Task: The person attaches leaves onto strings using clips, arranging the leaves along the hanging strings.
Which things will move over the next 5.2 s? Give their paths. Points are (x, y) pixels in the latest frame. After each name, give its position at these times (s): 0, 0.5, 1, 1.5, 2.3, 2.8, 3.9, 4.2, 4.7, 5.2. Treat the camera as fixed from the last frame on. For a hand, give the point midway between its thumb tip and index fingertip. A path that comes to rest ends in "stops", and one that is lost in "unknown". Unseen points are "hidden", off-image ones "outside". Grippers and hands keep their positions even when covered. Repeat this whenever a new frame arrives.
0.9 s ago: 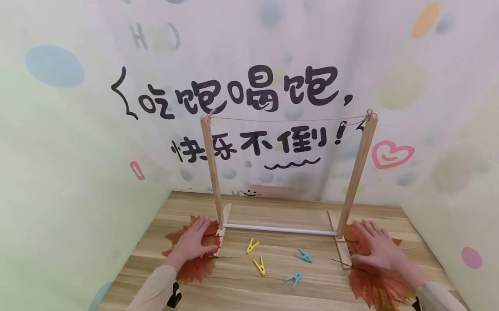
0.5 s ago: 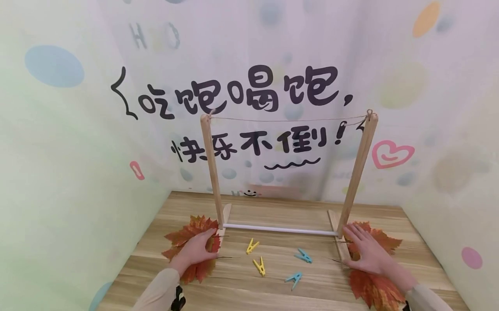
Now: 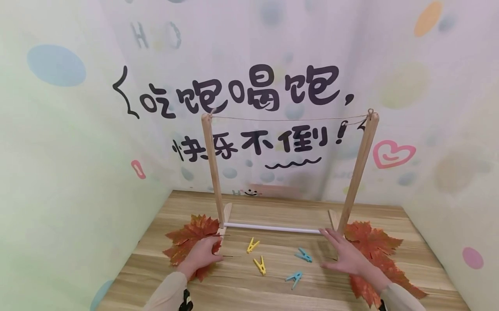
red-orange maple leaf: (187, 257) (187, 257) (187, 257) (187, 257) (187, 257) (191, 251) (188, 247) (193, 242) (204, 238) (215, 237)
yellow clothespin: (260, 265) (260, 265) (260, 265) (260, 265) (260, 264) (259, 261) (265, 254) (265, 250) (267, 241) (267, 225)
left hand: (222, 248) (225, 252) (226, 254) (226, 255) (226, 255) (226, 255) (223, 240) (224, 232) (230, 225) (230, 215)
right hand: (319, 246) (300, 245) (282, 249) (271, 254) (261, 264) (257, 263) (261, 253) (261, 249) (263, 240) (262, 224)

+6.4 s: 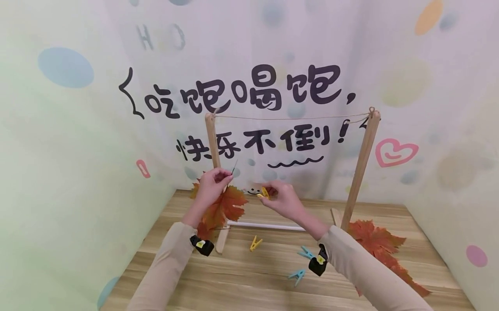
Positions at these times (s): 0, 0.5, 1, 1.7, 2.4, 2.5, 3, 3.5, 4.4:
red-orange maple leaf: (225, 204) (228, 190) (235, 182) (241, 173) (242, 169) (243, 169) (242, 167) stops
yellow clothespin: (264, 193) (265, 180) (266, 158) (261, 130) (259, 113) (258, 112) (248, 113) (245, 112) (240, 113)
left hand: (232, 176) (232, 161) (235, 152) (237, 143) (237, 137) (237, 136) stops
right hand: (260, 194) (263, 182) (263, 159) (262, 129) (261, 111) (260, 110) (252, 110) (248, 108) (244, 109)

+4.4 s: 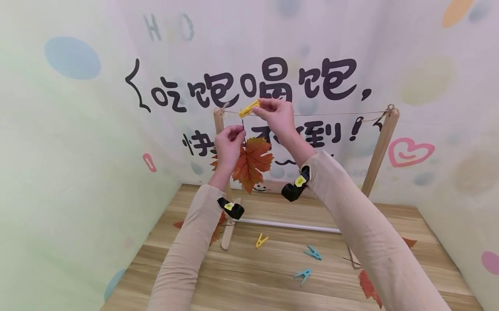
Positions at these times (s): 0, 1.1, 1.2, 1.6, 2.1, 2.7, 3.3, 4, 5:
left hand: (244, 129) (237, 145) (238, 148) (238, 164) (233, 179) (235, 203) (237, 221) (237, 224) (237, 230)
right hand: (255, 105) (286, 136) (290, 142) (303, 172) (320, 198) (327, 222) (324, 234) (317, 242) (317, 248)

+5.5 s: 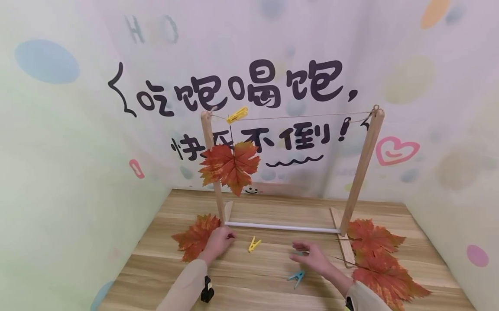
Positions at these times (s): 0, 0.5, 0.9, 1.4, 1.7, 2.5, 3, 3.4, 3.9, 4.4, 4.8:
red-orange maple leaf: (197, 238) (199, 245) (196, 247) (195, 246) (194, 247) (197, 254) (194, 254) (192, 257) (214, 270) (232, 271) (247, 258)
yellow clothespin: (254, 244) (254, 244) (254, 244) (251, 246) (251, 251) (264, 264) (264, 264) (265, 265) (268, 257) (276, 247) (286, 234)
left hand: (234, 238) (238, 242) (240, 244) (239, 247) (239, 248) (241, 252) (237, 254) (235, 251) (241, 238) (247, 226) (250, 214)
right hand: (290, 248) (268, 246) (260, 245) (257, 249) (257, 253) (270, 266) (266, 263) (268, 264) (272, 257) (280, 246) (288, 233)

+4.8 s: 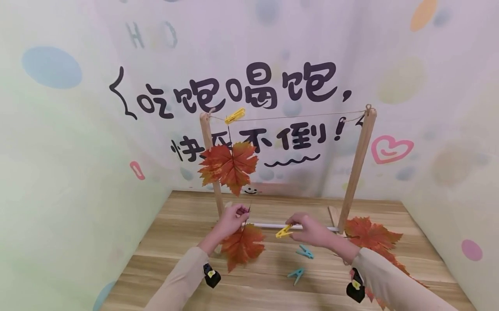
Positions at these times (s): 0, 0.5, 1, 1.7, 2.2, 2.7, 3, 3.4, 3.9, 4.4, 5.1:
red-orange maple leaf: (242, 244) (257, 218) (263, 199) (263, 179) (261, 167) (262, 164) (262, 164) (262, 164) (261, 164) (259, 162) (258, 167)
yellow clothespin: (285, 232) (291, 206) (293, 185) (291, 156) (284, 137) (274, 117) (270, 113) (271, 112) (266, 115) (266, 114) (266, 118)
left hand: (249, 213) (260, 190) (264, 171) (263, 146) (261, 133) (260, 131) (260, 131) (261, 130) (260, 130) stops
right hand: (286, 231) (291, 205) (294, 184) (293, 155) (286, 135) (277, 115) (275, 112) (275, 109) (269, 111) (268, 109) (282, 120)

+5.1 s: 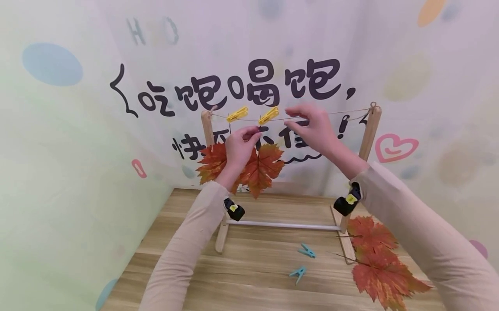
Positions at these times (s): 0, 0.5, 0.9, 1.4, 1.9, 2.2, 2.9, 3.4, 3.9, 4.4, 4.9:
left hand: (258, 130) (257, 139) (266, 153) (276, 174) (295, 197) (305, 207) (326, 231) (327, 247) (328, 253) (332, 256) (335, 249)
right hand: (284, 118) (308, 152) (325, 178) (344, 210) (360, 232) (366, 242) (373, 259) (375, 268) (374, 273) (373, 274) (376, 270)

